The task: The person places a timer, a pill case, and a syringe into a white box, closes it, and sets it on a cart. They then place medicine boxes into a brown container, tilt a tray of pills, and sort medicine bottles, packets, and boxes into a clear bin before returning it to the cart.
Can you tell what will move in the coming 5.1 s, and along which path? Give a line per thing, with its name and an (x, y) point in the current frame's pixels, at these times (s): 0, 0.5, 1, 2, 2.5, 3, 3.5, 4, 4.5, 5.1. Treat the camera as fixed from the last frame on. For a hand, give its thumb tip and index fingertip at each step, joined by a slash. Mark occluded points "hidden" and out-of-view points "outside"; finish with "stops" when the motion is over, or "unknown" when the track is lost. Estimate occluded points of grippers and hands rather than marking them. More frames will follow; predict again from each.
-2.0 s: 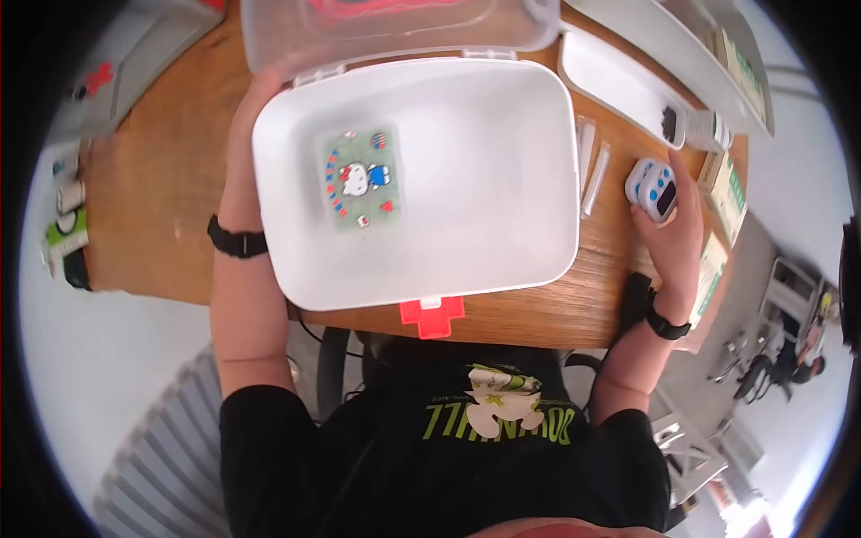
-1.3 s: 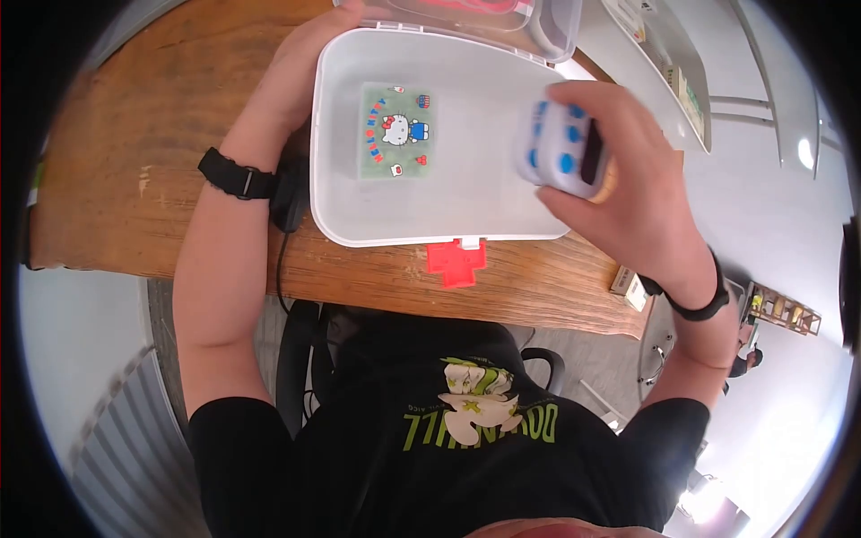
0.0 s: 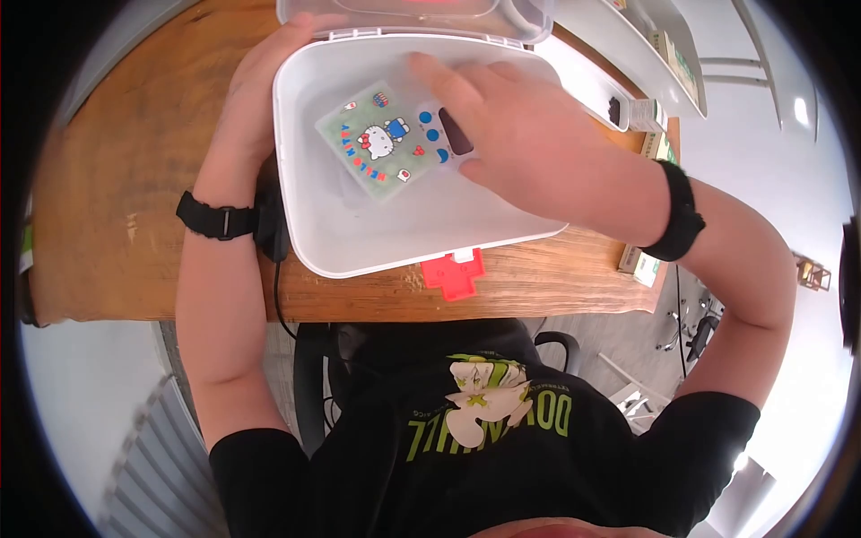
white first-aid box with clear lid and red handle: (417, 155) (412, 150) (415, 145) (420, 145) (427, 150) (428, 151) (431, 145) (427, 149) (429, 149) (435, 147)
white timer with blue buttons: (448, 132) (440, 109) stops
left hand: (296, 17)/(345, 25) (303, 11)/(350, 22) (310, 7)/(356, 19) (316, 5)/(353, 20) (310, 11)/(356, 21) (317, 8)/(363, 20) (318, 7)/(361, 20) (317, 9)/(358, 22) (320, 9)/(360, 24) (323, 4)/(362, 18)
right hand: (483, 156)/(426, 83) (504, 179)/(502, 177) (512, 182)/(506, 174) (475, 198)/(461, 175) (519, 145)/(527, 146) (500, 186)/(506, 175) (415, 279)/(409, 228) (440, 254)/(488, 228) (441, 234)/(466, 230) (443, 228)/(451, 218)

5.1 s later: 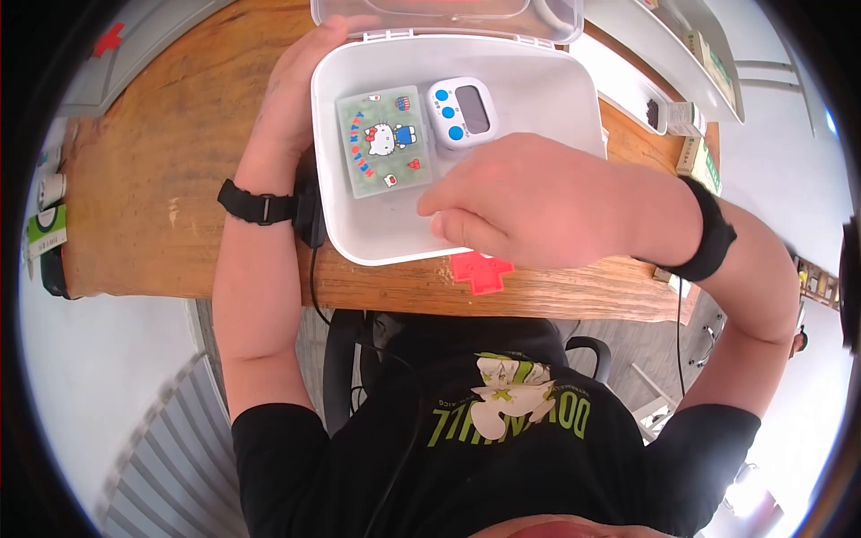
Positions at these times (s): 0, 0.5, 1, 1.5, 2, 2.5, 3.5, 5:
white first-aid box with clear lid and red handle: (455, 148) (453, 145) (450, 145) (451, 144) (450, 142) (450, 147) (429, 147) (455, 150)
green Hello Kitty case: (383, 139) (377, 136) (391, 126) stops
dark blue pill case: hidden hidden hidden hidden hidden hidden (562, 153) (527, 120)
right hand: (453, 227)/(465, 217) (432, 187)/(381, 166) (429, 173)/(394, 155) (395, 262)/(422, 246) (362, 272)/(383, 223) (519, 316)/(486, 270) (593, 172)/(603, 146) (557, 140)/(548, 119)

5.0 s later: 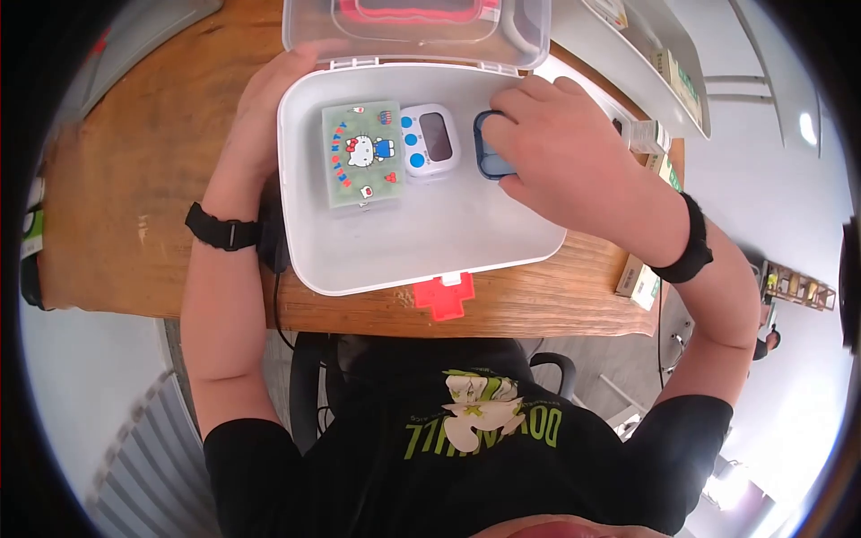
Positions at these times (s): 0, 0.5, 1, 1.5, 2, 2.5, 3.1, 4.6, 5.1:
dark blue pill case: (495, 144) (478, 143) (472, 150) (477, 149) stops
right hand: (524, 166)/(516, 146) (515, 158)/(513, 157) (491, 168)/(485, 142) (465, 165)/(461, 139) (473, 193)/(470, 176) (466, 217)/(448, 213) (573, 167)/(589, 170) (481, 218)/(411, 182) (597, 155)/(601, 148)

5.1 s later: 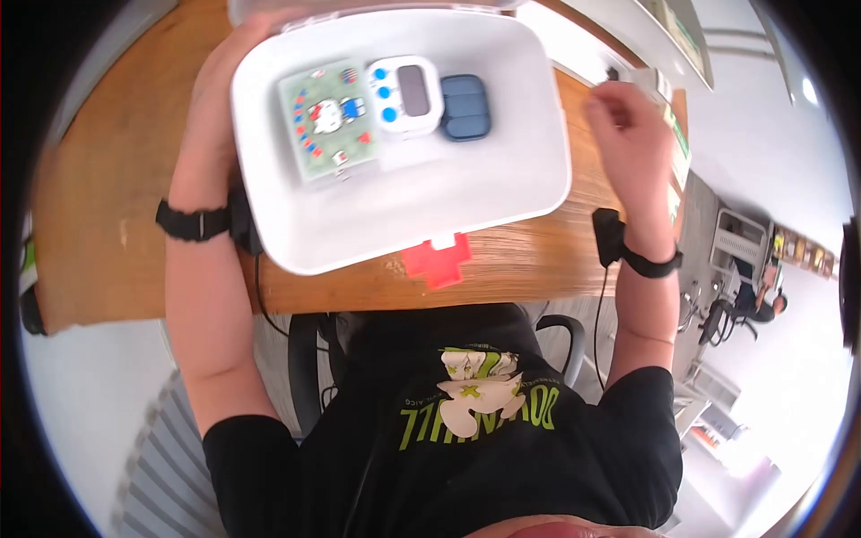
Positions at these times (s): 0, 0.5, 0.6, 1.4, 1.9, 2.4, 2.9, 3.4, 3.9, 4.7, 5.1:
white first-aid box with clear lid and red handle: (401, 137) (391, 134) (391, 135) (394, 134) (398, 134) (403, 127) (441, 120) (426, 101) (387, 45) (512, 87) (509, 84)
clear plastic syringe: hidden (521, 110) (529, 109) (404, 175) (406, 179) (406, 179) (406, 179) (406, 179) hidden hidden hidden
left hand: (261, 20)/(307, 18) (251, 20)/(304, 17) (251, 20)/(303, 18) (263, 22)/(308, 17) (261, 23)/(302, 12) (250, 7)/outside (138, 39)/outside (143, 43)/outside (203, 25)/outside (420, 208)/(377, 27) (471, 175)/(486, 78)
right hand: (589, 100)/(593, 93) (527, 115)/(535, 108) (544, 116)/(546, 105) (485, 186)/(473, 150) (562, 118)/(553, 91) (569, 134)/(572, 94) (561, 155)/(546, 105) (576, 109)/(543, 70) (564, 44)/(503, 32) (572, 94)/(570, 63) (513, 142)/(495, 127)

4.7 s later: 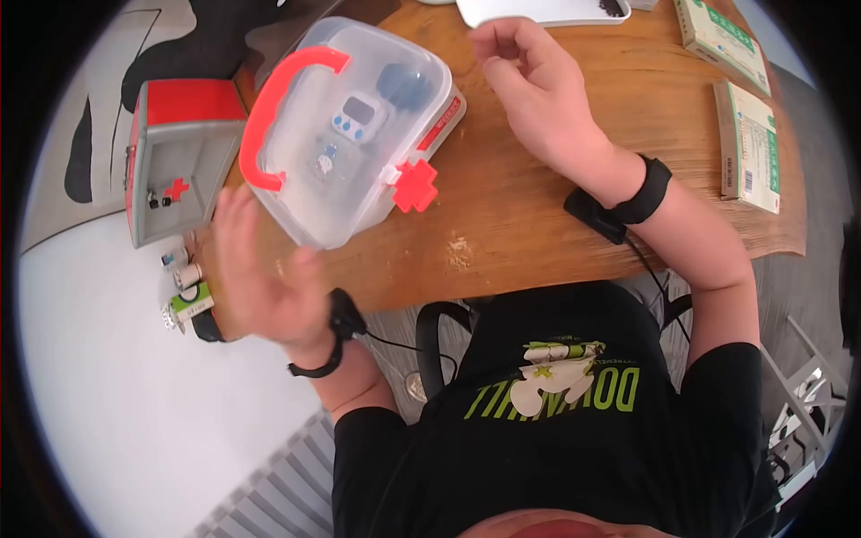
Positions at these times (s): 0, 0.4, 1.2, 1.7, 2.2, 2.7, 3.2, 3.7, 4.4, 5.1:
white first-aid box with clear lid and red handle: (357, 134) (373, 124) (365, 130) (360, 132) (345, 128) (345, 128) (338, 126) (336, 131) hidden hidden
left hand: (316, 238)/(250, 196) (420, 184)/(344, 140) (394, 178)/(343, 144) (403, 164)/(342, 131) (367, 213)/(290, 171) (304, 195)/(240, 151) (291, 187)/(239, 159) (282, 226)/(301, 185) outside unknown
right hand: (490, 60)/(470, 36) (476, 132)/(457, 128) (425, 194)/(425, 190) (451, 161)/(448, 151) (469, 89)/(467, 84) (452, 78)/(438, 39) (452, 96)/(434, 52) (406, 59)/(406, 39) unknown

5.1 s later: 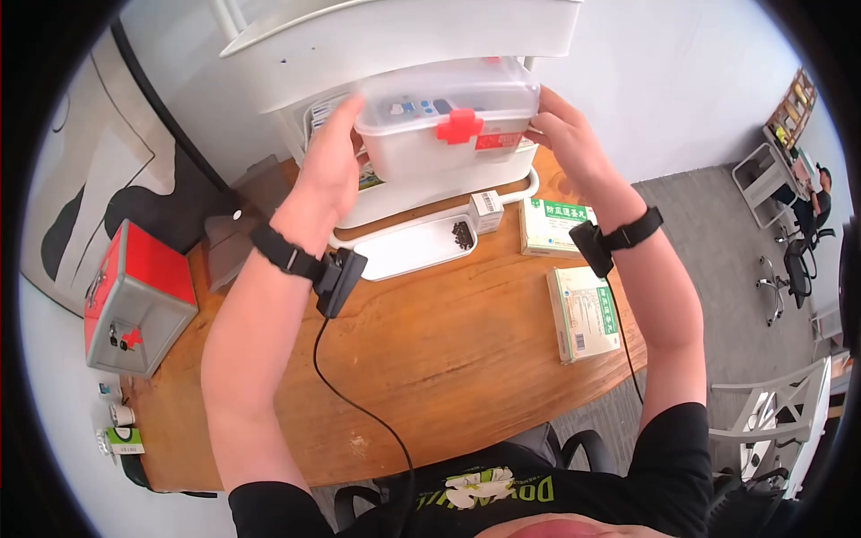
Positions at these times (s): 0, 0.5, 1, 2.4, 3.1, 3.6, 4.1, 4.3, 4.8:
white first-aid box with clear lid and red handle: (447, 121) (445, 87) (446, 95) (453, 111) (453, 111) hidden hidden hidden hidden
left hand: (356, 98)/(380, 99) (382, 76)/(390, 66) (399, 64)/(406, 66) (399, 128)/(404, 123) (318, 320)/(342, 307) (323, 321)/(342, 304) (344, 332)/(338, 305) (276, 294)/(260, 259) (248, 265)/(247, 236)
right hand: (531, 114)/(514, 85) (508, 74)/(493, 61) (489, 94)/(494, 92) (579, 199)/(569, 177) (478, 351)/(465, 337) (438, 336)/(424, 332) (437, 343)/(426, 340) stops

